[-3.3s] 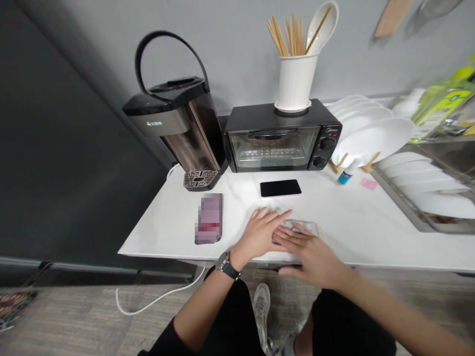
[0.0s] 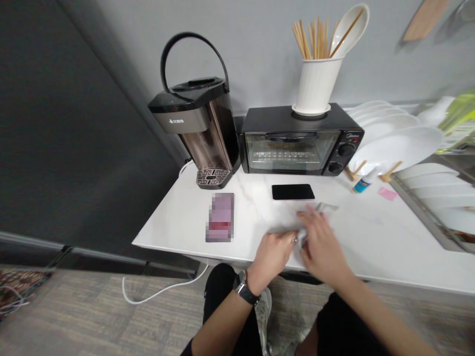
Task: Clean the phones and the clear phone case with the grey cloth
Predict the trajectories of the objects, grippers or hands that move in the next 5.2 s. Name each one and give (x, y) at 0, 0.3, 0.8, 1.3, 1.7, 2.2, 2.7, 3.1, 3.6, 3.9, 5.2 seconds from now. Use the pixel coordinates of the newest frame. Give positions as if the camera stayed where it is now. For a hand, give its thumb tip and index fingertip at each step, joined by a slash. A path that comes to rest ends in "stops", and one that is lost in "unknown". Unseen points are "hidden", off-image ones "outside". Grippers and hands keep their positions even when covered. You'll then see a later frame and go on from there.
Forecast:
clear phone case: (312, 226) (298, 230) (294, 224) (299, 225) (310, 220) (313, 219) (314, 220) (301, 229) (296, 227) (299, 221) (298, 221)
grey cloth: (312, 221) (304, 224) (306, 215) (313, 217) (310, 222) (310, 223) (311, 222) (308, 224) (306, 221) (300, 228) (300, 218)
right hand: (310, 242)/(298, 217) (305, 248)/(290, 221) (301, 239)/(289, 216) (305, 240)/(291, 217) (306, 232)/(291, 213) (306, 234)/(290, 213) (311, 236)/(293, 210) (309, 245)/(289, 219) (304, 238)/(287, 216) (305, 232)/(292, 214) (290, 236)/(275, 219)

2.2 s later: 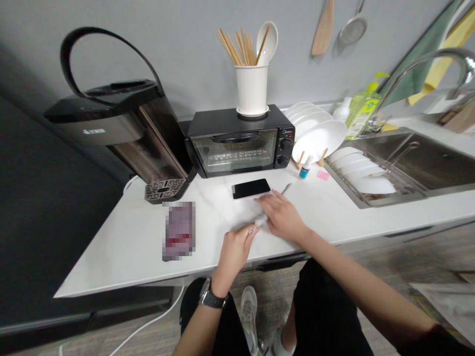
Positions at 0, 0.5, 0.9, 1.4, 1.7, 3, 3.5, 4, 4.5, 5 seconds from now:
clear phone case: (269, 213) (270, 213) (260, 224) (256, 223) (257, 217) (256, 217) (261, 214) (262, 213) (263, 212) (275, 201)
grey cloth: (265, 217) (266, 215) (263, 218) (261, 216) (257, 224) (257, 214) (266, 208) (259, 214) (280, 216) (291, 191)
right hand: (263, 228)/(246, 212) (268, 229)/(249, 208) (267, 237)/(246, 218) (261, 232)/(243, 215) (262, 226)/(248, 213) (251, 234)/(233, 221) (257, 230)/(240, 216) (265, 232)/(248, 219) (287, 229)/(269, 208) (311, 183)/(292, 171)

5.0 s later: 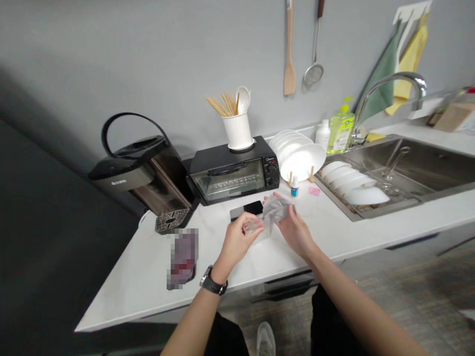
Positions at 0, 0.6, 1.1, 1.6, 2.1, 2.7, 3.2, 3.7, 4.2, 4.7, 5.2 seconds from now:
clear phone case: (263, 222) (240, 256) (247, 233) (256, 230) (254, 234) (252, 209) stops
grey cloth: (275, 211) (275, 229) (270, 220) (264, 224) (271, 223) (259, 199) (259, 201) (254, 196) (256, 200) stops
left hand: (261, 227)/(258, 219) (249, 234)/(244, 236) (250, 236)/(249, 237) (261, 236)/(257, 230) (257, 234)/(258, 225) (251, 207)/(251, 196) (250, 207)/(250, 200) (248, 205)/(248, 197) (249, 206)/(248, 197) (249, 207)/(248, 197) (250, 209)/(251, 199)
right hand: (291, 202)/(275, 193) (270, 215)/(270, 209) (279, 210)/(269, 204) (263, 225)/(263, 228) (263, 222)/(261, 223) (257, 192)/(254, 198) (257, 189)/(259, 200) (256, 192)/(256, 197) (256, 192)/(258, 199) (257, 191)/(256, 200) (255, 195)/(260, 204)

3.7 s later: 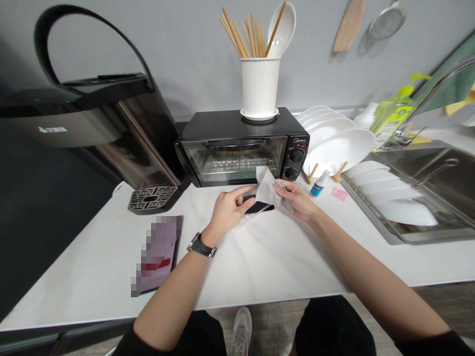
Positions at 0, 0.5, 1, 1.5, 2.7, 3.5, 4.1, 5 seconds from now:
right hand: (273, 186)/(269, 191) (273, 186)/(271, 193) (274, 184)/(268, 194) (270, 188)/(271, 201) (267, 189)/(270, 199) (270, 187)/(264, 190) (265, 188)/(267, 198) (268, 187)/(270, 198)

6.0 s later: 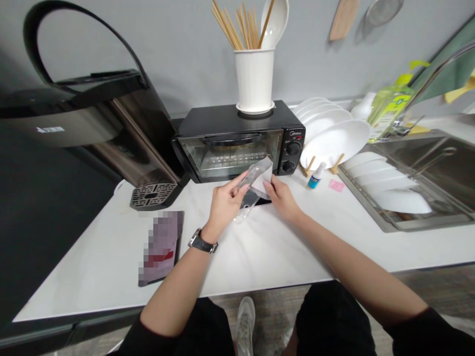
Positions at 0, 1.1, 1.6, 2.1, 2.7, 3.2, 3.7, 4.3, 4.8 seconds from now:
clear phone case: (251, 192) (259, 214) (256, 240) (253, 248) (263, 245) (254, 253) (286, 253) (263, 265) (258, 259)
grey cloth: (262, 178) (279, 207) (256, 240) (249, 257) (265, 244) (247, 266) (298, 255) (284, 255) (280, 243)
left hand: (254, 190)/(253, 178) (245, 219)/(239, 206) (260, 250)/(261, 257) (257, 254)/(253, 265) (255, 251)/(256, 264) (257, 253)/(257, 262) (276, 262)/(278, 251) (256, 264)/(258, 243) (258, 254)/(259, 235)
right hand: (265, 182)/(261, 184) (278, 205)/(288, 216) (256, 258)/(242, 245) (242, 295)/(237, 249) (249, 276)/(257, 225) (256, 270)/(242, 243) (314, 244)/(292, 246) (288, 245)/(286, 258) (288, 236)/(278, 247)

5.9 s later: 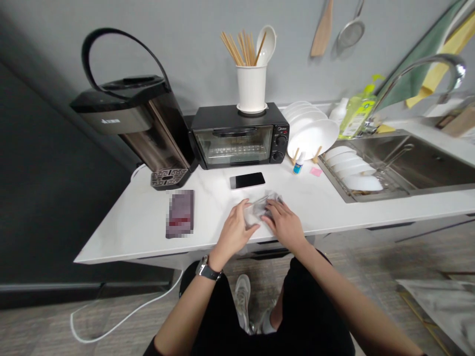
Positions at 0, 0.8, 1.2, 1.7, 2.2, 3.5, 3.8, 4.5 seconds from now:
grey cloth: (266, 206) (255, 217) (258, 216) (255, 223) (258, 217) (261, 216) (276, 210) (260, 207)
left hand: (255, 225)/(249, 200) (256, 227)/(251, 198) (256, 226)/(250, 204) (256, 226)/(252, 206) (258, 228)/(252, 205) (255, 232)/(253, 199) (254, 230)/(256, 212) (256, 219)/(253, 203)
right hand: (258, 219)/(258, 208) (264, 221)/(262, 206) (255, 233)/(253, 213) (250, 245)/(248, 223) (258, 236)/(254, 217) (261, 236)/(255, 223) (278, 221)/(275, 218) (259, 220)/(253, 206)

